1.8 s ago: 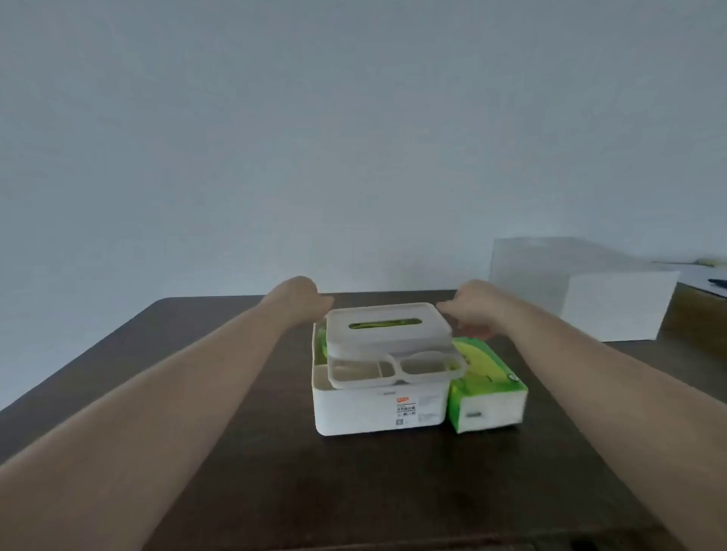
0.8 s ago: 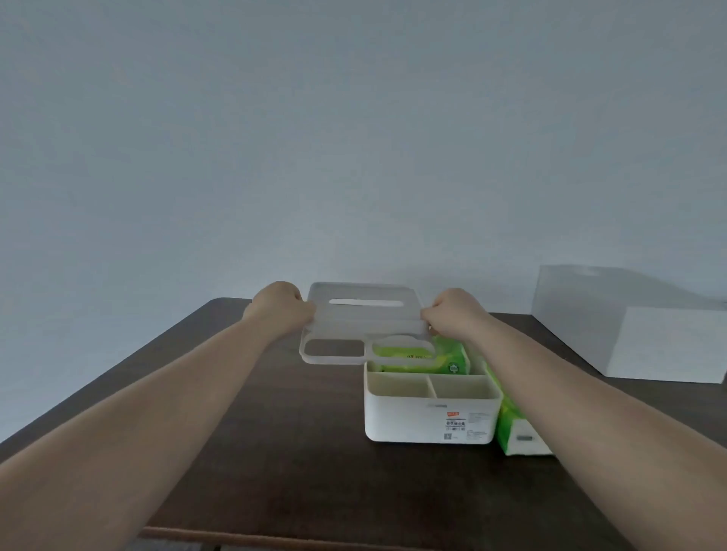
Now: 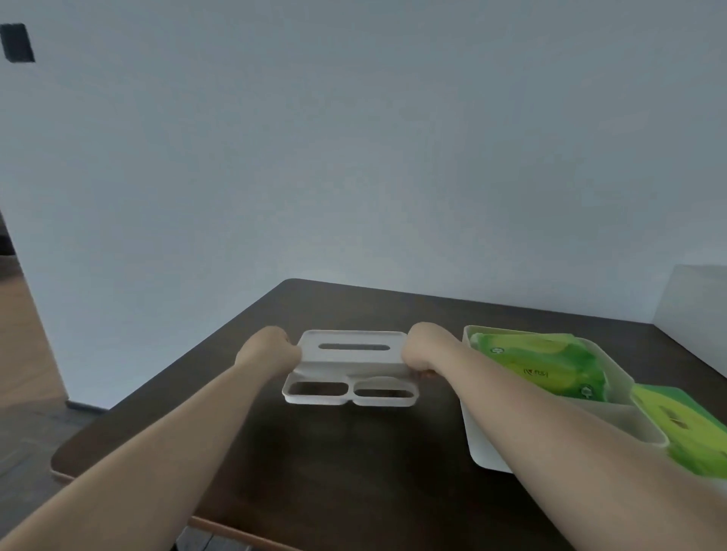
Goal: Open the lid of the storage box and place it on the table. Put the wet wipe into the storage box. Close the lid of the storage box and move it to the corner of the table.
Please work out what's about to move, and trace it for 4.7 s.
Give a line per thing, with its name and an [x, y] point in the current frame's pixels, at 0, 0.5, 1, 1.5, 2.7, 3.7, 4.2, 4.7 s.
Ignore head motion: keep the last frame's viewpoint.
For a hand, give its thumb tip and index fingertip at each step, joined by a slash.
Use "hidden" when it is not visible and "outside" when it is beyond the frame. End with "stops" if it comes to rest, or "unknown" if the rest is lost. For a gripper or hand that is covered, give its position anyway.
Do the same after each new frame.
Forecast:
white slotted lid: [351, 365] [350, 372] [376, 373] [376, 373] [376, 373] [376, 373] [376, 373] [350, 374]
flat green wet wipe pack: [540, 366] [540, 366] [540, 366] [553, 367] [484, 319] [470, 332] stops
thick green wipe pack with white ends: [685, 429] [685, 429] [685, 429] [685, 429] [666, 334] [571, 375] [550, 361] [550, 361]
left hand: [285, 353]/[282, 357] [288, 355]/[285, 365] [404, 321]/[400, 327] [520, 354]/[511, 349] [446, 309]/[451, 309] [421, 324]/[420, 321] [346, 330]/[341, 325] [309, 345]/[295, 354]
right hand: [423, 363]/[423, 371] [416, 367]/[418, 375] [493, 309]/[499, 316] [646, 379]/[643, 365] [623, 325]/[637, 264] [532, 386]/[486, 328] [435, 320]/[434, 312] [401, 357]/[407, 364]

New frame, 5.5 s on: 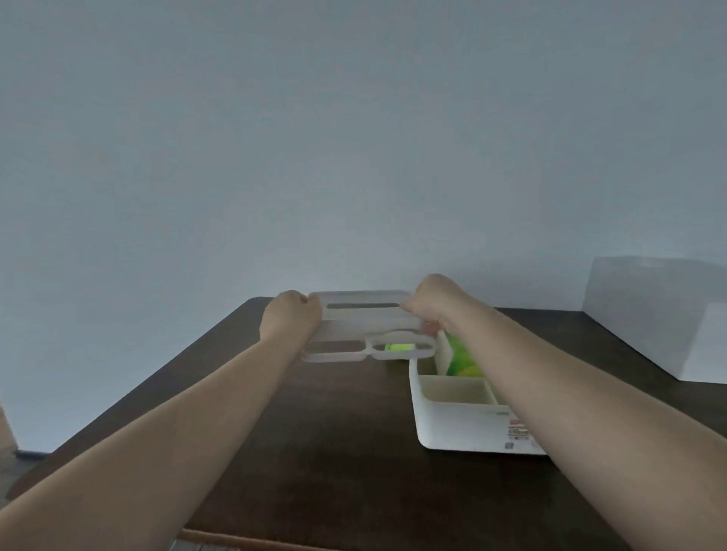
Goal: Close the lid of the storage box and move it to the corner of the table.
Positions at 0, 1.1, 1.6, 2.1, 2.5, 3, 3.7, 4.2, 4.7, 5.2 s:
white slotted lid: [366, 325] [498, 360] [495, 359] [490, 359] [486, 360] [492, 360] [493, 366] [499, 366] [531, 346] [583, 293]
white storage box with compartments: [477, 415] [477, 415] [477, 415] [477, 415] [477, 415] [477, 415] [488, 423] [491, 425] [523, 399] [578, 333]
thick green wipe pack with white ends: [459, 359] [459, 359] [459, 359] [459, 359] [459, 359] [459, 359] [482, 347] [486, 349] [515, 330] [574, 284]
left hand: [306, 300]/[300, 317] [415, 330]/[430, 333] [408, 342]/[418, 343] [407, 344]/[417, 349] [403, 343]/[412, 342] [438, 334]/[413, 331] [443, 344]/[412, 335] [414, 390]/[421, 405] [444, 366]/[451, 384] [523, 311]/[524, 320]
right hand: [412, 308]/[413, 315] [554, 348]/[556, 356] [551, 346]/[553, 355] [543, 346]/[546, 357] [542, 345]/[543, 356] [523, 341]/[535, 339] [526, 349]/[533, 348] [563, 400]/[551, 409] [597, 375]/[590, 382] [633, 318]/[628, 321]

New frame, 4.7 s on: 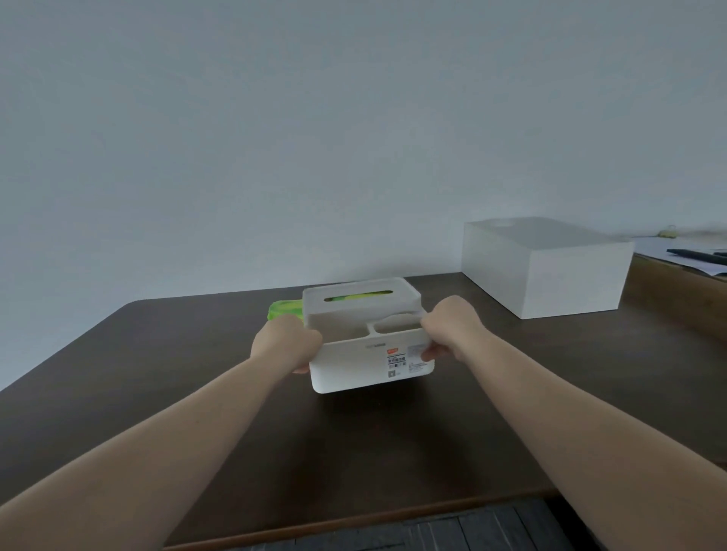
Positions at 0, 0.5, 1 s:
white slotted lid: [363, 309] [433, 258] [443, 254]
white storage box with compartments: [371, 359] [437, 290] [445, 281]
thick green wipe pack with white ends: [359, 296] [430, 248] [439, 247]
left hand: [302, 341]/[305, 357] [394, 278]/[394, 286] [408, 269]/[412, 272]
right hand: [437, 325]/[430, 333] [481, 272]/[476, 275] [481, 267]/[483, 270]

